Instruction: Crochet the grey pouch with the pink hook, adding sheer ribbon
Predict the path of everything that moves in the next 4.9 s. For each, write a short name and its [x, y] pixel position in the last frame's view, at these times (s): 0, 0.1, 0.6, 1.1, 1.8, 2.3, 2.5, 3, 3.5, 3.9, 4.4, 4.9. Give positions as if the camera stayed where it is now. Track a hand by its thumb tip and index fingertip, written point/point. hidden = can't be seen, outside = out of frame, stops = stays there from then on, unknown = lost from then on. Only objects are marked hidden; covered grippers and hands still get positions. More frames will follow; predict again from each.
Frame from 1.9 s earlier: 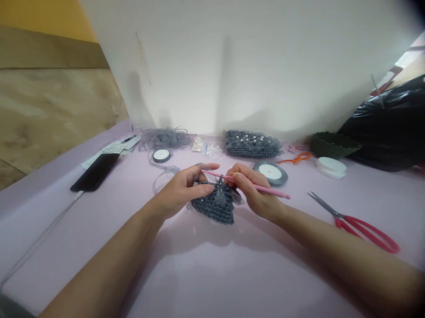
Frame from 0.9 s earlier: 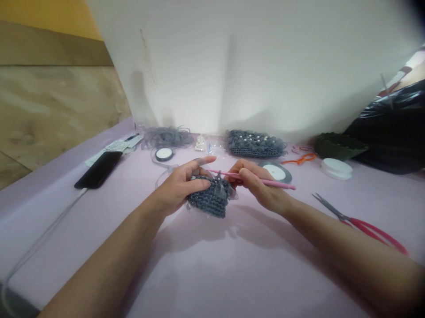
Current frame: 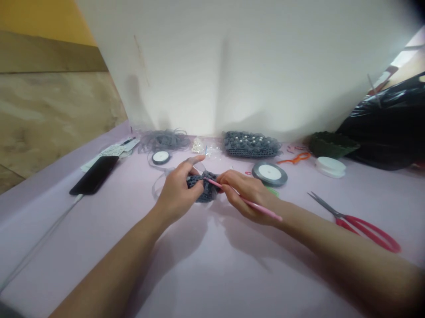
pink crochet hook: [242, 199] [240, 203] [234, 205] [234, 201] [236, 195] [231, 204] [230, 203] [231, 202] [232, 202] [232, 204] [233, 207] [232, 208]
small grey crocheted pouch: [204, 188] [205, 187] [206, 183] [209, 184] [209, 182] [204, 194] [204, 193] [206, 192] [207, 192] [207, 193] [207, 195] [206, 197]
sheer grey ribbon strand: [159, 181] [159, 181] [160, 181] [167, 181] [173, 181] [164, 208] [186, 188] [181, 201] [174, 193] [179, 195] [172, 202] [171, 204]
left hand: [201, 181]/[204, 158] [201, 181]/[205, 159] [201, 179]/[208, 158] [213, 183]/[204, 158] [167, 148]/[172, 157] [201, 183]/[199, 182] [189, 175]/[193, 173] [181, 176]/[194, 161] [172, 178]/[186, 166] [180, 168]/[188, 151] [189, 170]/[195, 172] [190, 176]/[199, 170]
right hand: [224, 189]/[220, 192] [223, 189]/[219, 193] [219, 193]/[222, 198] [217, 189]/[225, 196] [223, 189]/[229, 193] [218, 201]/[225, 203] [217, 199]/[224, 202] [218, 198]/[226, 202] [219, 198]/[226, 202] [219, 199]/[228, 203] [219, 201]/[227, 206] [218, 203]/[226, 207]

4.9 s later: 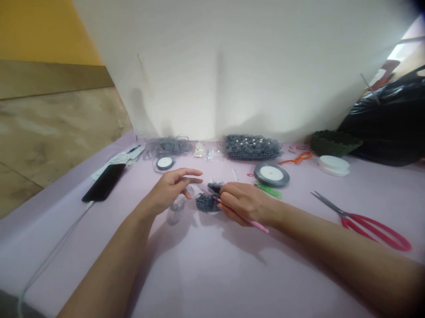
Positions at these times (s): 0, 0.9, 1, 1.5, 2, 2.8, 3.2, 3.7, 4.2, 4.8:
pink crochet hook: [234, 209] [234, 207] [235, 205] [234, 208] [232, 202] [239, 205] [242, 205] [244, 200] [244, 196] [231, 199]
small grey crocheted pouch: [209, 200] [210, 196] [210, 194] [209, 198] [210, 189] [202, 203] [197, 203] [213, 211] [214, 209] [218, 205]
sheer grey ribbon strand: [176, 208] [194, 193] [192, 194] [169, 180] [169, 184] [176, 178] [181, 217] [186, 220] [190, 209] [174, 189]
left hand: [192, 180]/[201, 174] [197, 175]/[204, 177] [197, 175]/[200, 182] [207, 177]/[203, 164] [214, 187]/[203, 160] [205, 192]/[209, 173] [198, 189]/[205, 170] [212, 195]/[220, 179] [210, 179]/[212, 167] [222, 188]/[213, 172]
right hand: [221, 205]/[228, 209] [221, 203]/[230, 208] [222, 200]/[231, 205] [221, 203]/[230, 209] [222, 191]/[228, 198] [226, 201]/[227, 206] [228, 197]/[218, 200] [228, 190]/[232, 201] [225, 186]/[232, 197] [219, 191]/[228, 198]

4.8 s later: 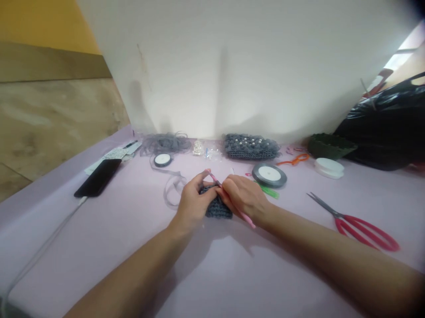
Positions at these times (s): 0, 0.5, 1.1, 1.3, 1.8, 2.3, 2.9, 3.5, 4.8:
pink crochet hook: [230, 198] [237, 200] [234, 200] [235, 201] [235, 203] [231, 202] [237, 201] [236, 191] [243, 191]
small grey crocheted pouch: [217, 203] [207, 208] [202, 207] [206, 206] [207, 214] [192, 209] [186, 213] [195, 215] [215, 221]
sheer grey ribbon strand: [173, 185] [170, 177] [170, 174] [171, 176] [173, 179] [172, 173] [172, 173] [171, 176] [179, 174]
left hand: [221, 187]/[213, 170] [214, 188]/[214, 170] [210, 184]/[211, 168] [214, 187]/[213, 168] [221, 193]/[221, 177] [207, 186]/[209, 174] [201, 191]/[210, 178] [208, 195]/[215, 183] [201, 178]/[197, 190]
right hand: [218, 190]/[227, 197] [225, 196]/[228, 197] [222, 195]/[227, 198] [224, 196]/[228, 199] [222, 198]/[229, 203] [219, 197]/[226, 201] [223, 195]/[227, 203] [222, 185]/[228, 198] [227, 180]/[228, 195]

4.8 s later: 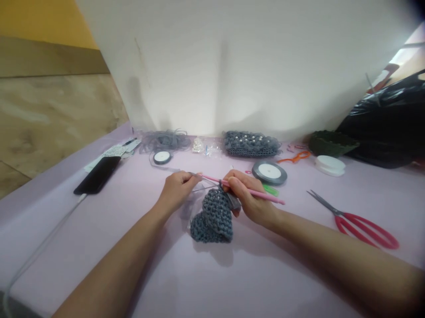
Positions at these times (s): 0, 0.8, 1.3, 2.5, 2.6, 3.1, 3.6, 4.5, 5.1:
pink crochet hook: [242, 188] [240, 189] [237, 189] [239, 193] [239, 192] [238, 195] [245, 196] [225, 214] [232, 207]
small grey crocheted pouch: [214, 218] [212, 213] [211, 211] [206, 212] [205, 212] [202, 216] [201, 215] [204, 207] [206, 221]
left hand: [200, 175]/[196, 187] [214, 187]/[216, 167] [223, 192]/[208, 164] [227, 199]/[208, 163] [227, 199]/[209, 162] [226, 203]/[211, 169] [223, 203]/[207, 166] [208, 195]/[203, 164] [224, 203]/[222, 177]
right hand: [226, 177]/[227, 192] [225, 178]/[226, 191] [222, 180]/[224, 191] [227, 182]/[225, 195] [229, 180]/[225, 194] [226, 187]/[222, 197] [227, 191]/[230, 202] [213, 200]/[216, 207] [220, 203]/[223, 206]

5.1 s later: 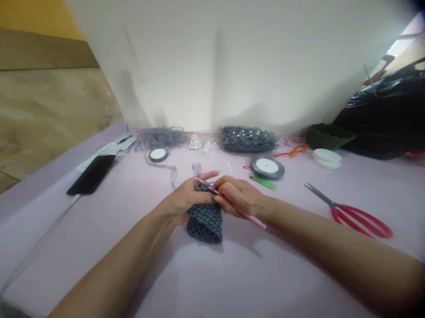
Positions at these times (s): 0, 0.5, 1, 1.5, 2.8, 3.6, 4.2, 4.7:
pink crochet hook: [230, 203] [233, 201] [239, 201] [229, 192] [237, 187] [235, 199] [238, 189] [236, 193]
small grey crocheted pouch: [205, 218] [192, 213] [187, 212] [202, 210] [209, 207] [211, 201] [202, 212] [199, 211]
left hand: [223, 199]/[219, 174] [210, 195]/[210, 172] [207, 197]/[211, 179] [221, 193]/[223, 175] [222, 186]/[214, 171] [220, 187]/[201, 157] [215, 186]/[211, 166] [213, 187]/[214, 169]
right hand: [218, 200]/[221, 202] [216, 196]/[221, 200] [220, 197]/[215, 199] [216, 183]/[220, 194] [221, 178]/[228, 193] [218, 186]/[228, 194] [224, 186]/[228, 189] [222, 187]/[228, 190]

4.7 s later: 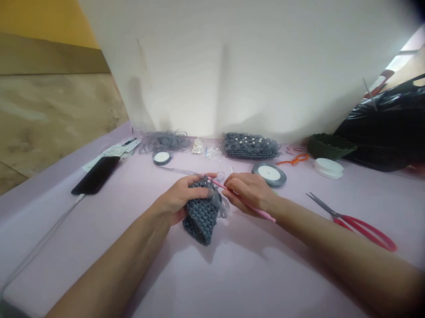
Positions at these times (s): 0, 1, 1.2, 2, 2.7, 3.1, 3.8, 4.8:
pink crochet hook: [239, 199] [239, 199] [243, 197] [236, 187] [240, 182] [240, 184] [238, 194] [244, 199]
small grey crocheted pouch: [201, 216] [195, 211] [191, 212] [204, 216] [202, 217] [203, 218] [200, 213] [202, 208]
left hand: [217, 192]/[217, 175] [208, 188]/[214, 174] [203, 191]/[214, 177] [216, 200]/[225, 182] [212, 196]/[219, 177] [213, 197]/[220, 179] [215, 195]/[215, 174] [214, 189]/[211, 169]
right hand: [225, 192]/[231, 196] [225, 192]/[232, 197] [227, 192]/[232, 197] [223, 179]/[231, 196] [226, 173]/[233, 188] [225, 177]/[233, 191] [223, 188]/[227, 203] [229, 187]/[231, 201]

